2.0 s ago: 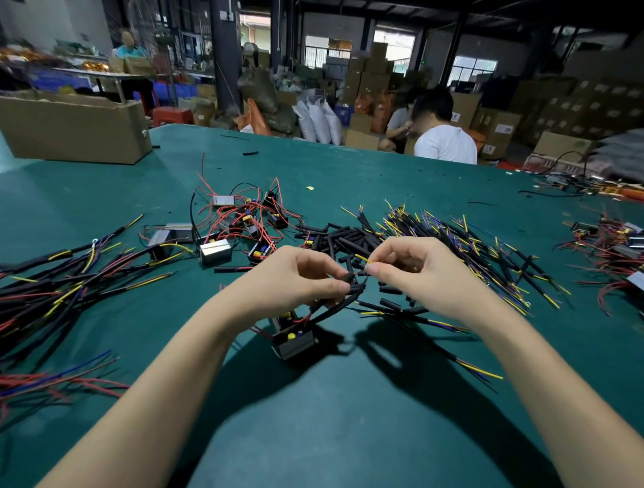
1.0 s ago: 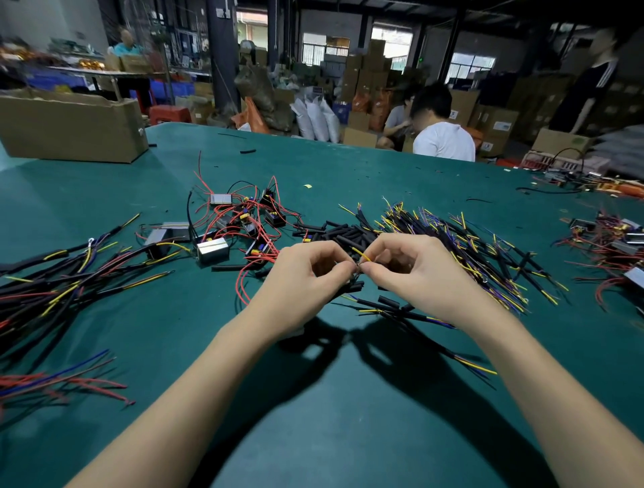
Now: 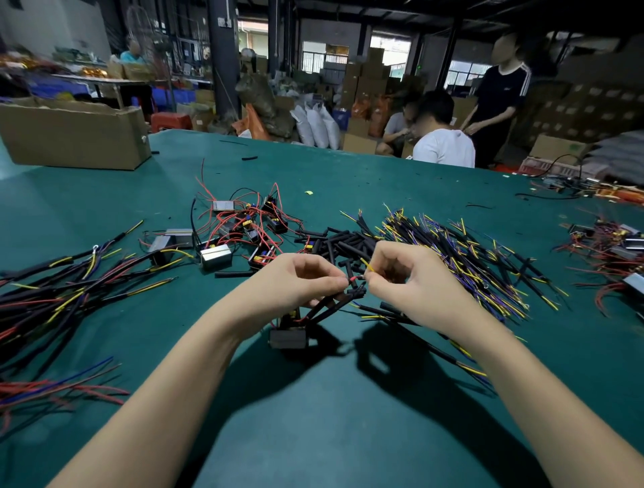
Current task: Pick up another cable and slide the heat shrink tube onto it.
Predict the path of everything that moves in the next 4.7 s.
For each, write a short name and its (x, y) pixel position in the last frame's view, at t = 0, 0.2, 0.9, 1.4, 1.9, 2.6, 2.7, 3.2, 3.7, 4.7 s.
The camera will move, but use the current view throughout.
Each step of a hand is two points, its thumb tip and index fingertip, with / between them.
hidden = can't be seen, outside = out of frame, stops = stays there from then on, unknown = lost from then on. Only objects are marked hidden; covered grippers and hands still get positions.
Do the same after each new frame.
left hand: (348, 282)/(349, 285) (353, 282)/(351, 282) (357, 280)/(362, 276) (353, 280)/(365, 273) (366, 290)/(366, 290) (363, 277)/(359, 276) (365, 281)/(366, 280) (365, 289)/(363, 281) (357, 274)/(342, 267) (355, 285)/(337, 286)
right hand: (365, 277)/(378, 285) (363, 277)/(374, 285) (358, 279)/(364, 278) (376, 283)/(375, 269) (378, 279)/(378, 270) (379, 273)/(380, 286) (381, 273)/(380, 284) (375, 277)/(380, 289) (373, 273)/(379, 276) (383, 277)/(393, 278)

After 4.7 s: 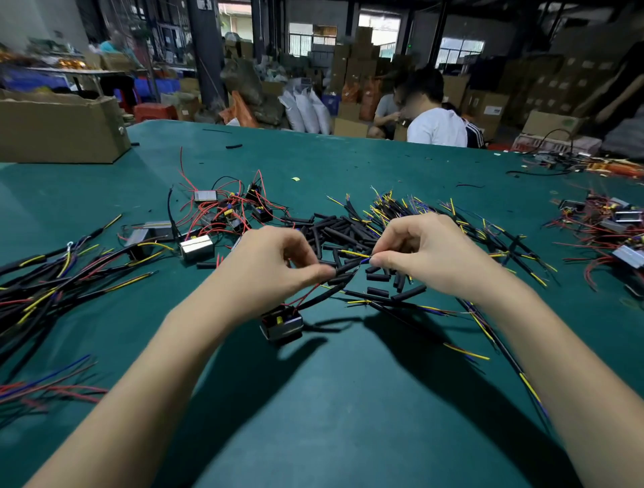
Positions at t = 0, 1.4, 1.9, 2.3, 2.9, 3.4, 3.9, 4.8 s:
black module assembly with sleeved red, yellow and purple wires: (283, 322) (345, 276) (345, 276) (335, 276) (329, 281) (323, 276) (329, 280) (304, 301)
left hand: (336, 270)/(318, 272) (347, 268)/(355, 264) (351, 268)/(362, 261) (363, 279)/(352, 253) (346, 282)/(350, 273) (345, 275)/(348, 269) (334, 285)/(334, 280) (317, 229)/(314, 273)
right hand: (367, 261)/(376, 262) (375, 264)/(381, 269) (368, 272)/(378, 271) (373, 279)/(378, 274) (372, 284)/(380, 282) (365, 277)/(369, 274) (373, 277)/(368, 269) (381, 234)/(375, 236)

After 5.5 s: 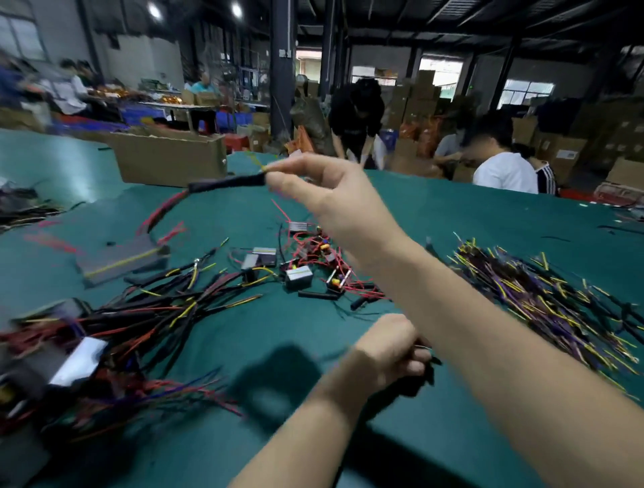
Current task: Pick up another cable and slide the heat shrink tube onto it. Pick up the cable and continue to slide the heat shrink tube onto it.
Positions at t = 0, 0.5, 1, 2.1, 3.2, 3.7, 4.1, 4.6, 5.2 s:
black module assembly with sleeved red, yellow and purple wires: (129, 256) (172, 409) (178, 418) stops
black module assembly with loose red and black wires: hidden hidden hidden (359, 260) (403, 228) (419, 353) (431, 356) (438, 339) (438, 338)
right hand: (266, 182)/(264, 179) (206, 300)/(197, 302) (327, 235)/(351, 244) (372, 236)/(369, 244) (422, 173)/(422, 181) (454, 300)/(443, 304) (469, 296)/(460, 296) (472, 293)/(465, 290) (466, 291)/(465, 291)

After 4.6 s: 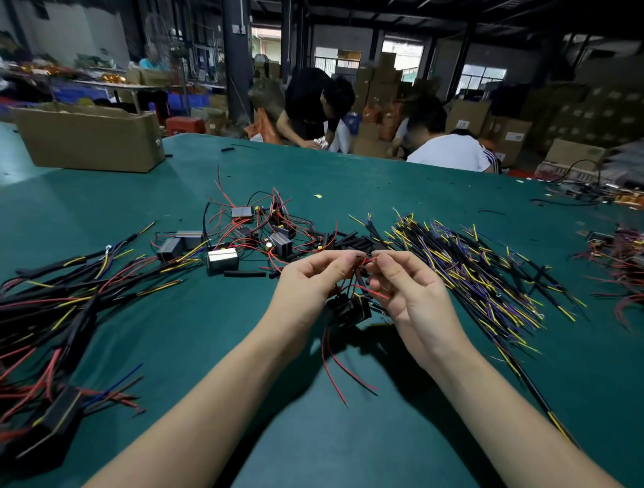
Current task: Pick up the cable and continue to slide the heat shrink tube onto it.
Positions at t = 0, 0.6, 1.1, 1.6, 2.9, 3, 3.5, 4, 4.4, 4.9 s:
black module assembly with loose red and black wires: (348, 309) (349, 308) (349, 315) (346, 318) (350, 322) (349, 326) (339, 330) (338, 331) stops
left hand: (352, 257)/(365, 256) (356, 258)/(363, 255) (359, 260)/(368, 266) (360, 262)/(365, 270) (363, 267)/(369, 268) (362, 264)/(369, 266) (363, 275)/(369, 272) (349, 279)/(346, 282) (361, 280)/(364, 279) (350, 280)/(349, 288)
right hand: (379, 261)/(373, 258) (376, 260)/(372, 259) (382, 262)/(367, 257) (381, 264)/(376, 259) (374, 269)/(367, 257) (374, 272)/(369, 252) (374, 276)/(373, 284) (372, 278)/(377, 286) (380, 275)/(377, 273) (372, 293)/(376, 299)

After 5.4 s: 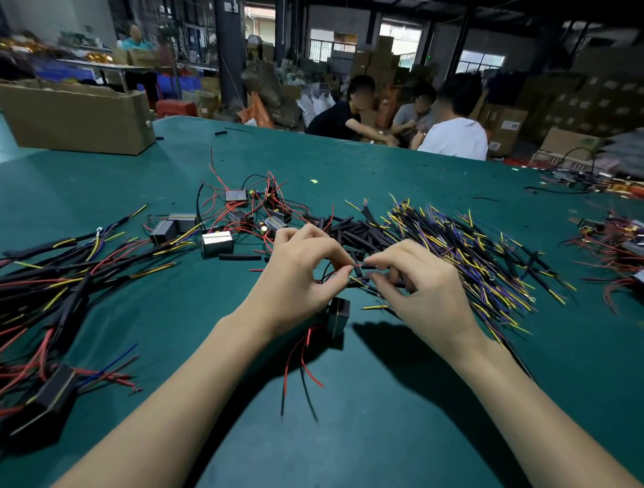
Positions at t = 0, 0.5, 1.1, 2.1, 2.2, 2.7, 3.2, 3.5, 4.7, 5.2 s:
black module assembly with loose red and black wires: (335, 316) (321, 309) (326, 314) (334, 306) (334, 305) (338, 307) (339, 308) (336, 307) (345, 305) (334, 300)
short black heat shrink tube: hidden hidden hidden hidden hidden hidden (403, 251) (402, 222) (403, 262) (366, 278)
left hand: (350, 267)/(351, 264) (339, 242)/(332, 220) (339, 261)/(347, 247) (351, 261)/(357, 261) (349, 263)/(355, 262) (341, 264)/(346, 260) (348, 263)/(351, 260) (343, 258)/(346, 259) (334, 248)/(333, 255) (326, 250)/(326, 256)
right hand: (372, 269)/(368, 262) (361, 269)/(364, 281) (368, 279)/(369, 286) (377, 260)/(380, 270) (374, 264)/(373, 271) (449, 260)/(448, 263) (404, 248)/(405, 246) (405, 233)/(398, 230) (390, 265)/(386, 268) (368, 271)/(362, 272)

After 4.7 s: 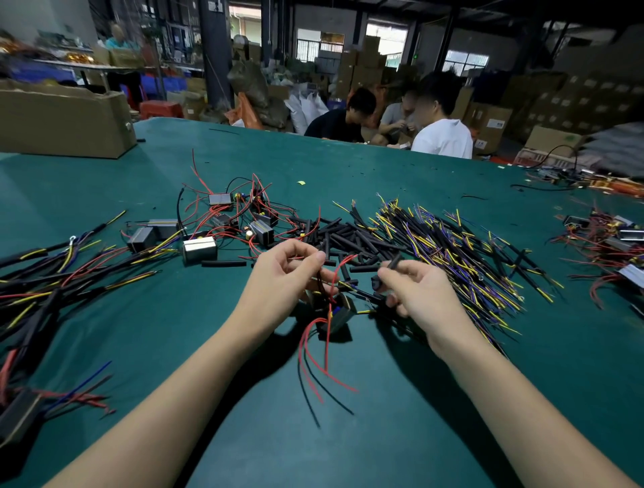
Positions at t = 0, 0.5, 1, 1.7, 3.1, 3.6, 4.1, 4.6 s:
black module assembly with loose red and black wires: (333, 312) (322, 307) (319, 309) (317, 313) (320, 314) (327, 313) (321, 316) (316, 316)
short black heat shrink tube: (391, 265) (354, 281) (358, 253) (354, 256) (337, 266) hidden hidden hidden
short black heat shrink tube: hidden hidden hidden hidden hidden hidden (383, 294) (382, 262)
left hand: (320, 253)/(320, 260) (312, 255)/(313, 262) (326, 260)/(329, 264) (326, 262)/(333, 265) (337, 271)/(332, 273) (338, 277)/(339, 268) (336, 273)/(339, 273) (339, 267)/(346, 264)
right hand: (379, 269)/(375, 272) (357, 274)/(351, 275) (365, 258)/(361, 252) (364, 254)/(355, 248) (343, 268)/(340, 256) (357, 260)/(358, 264) (380, 288)/(381, 289) (386, 264)/(377, 259)

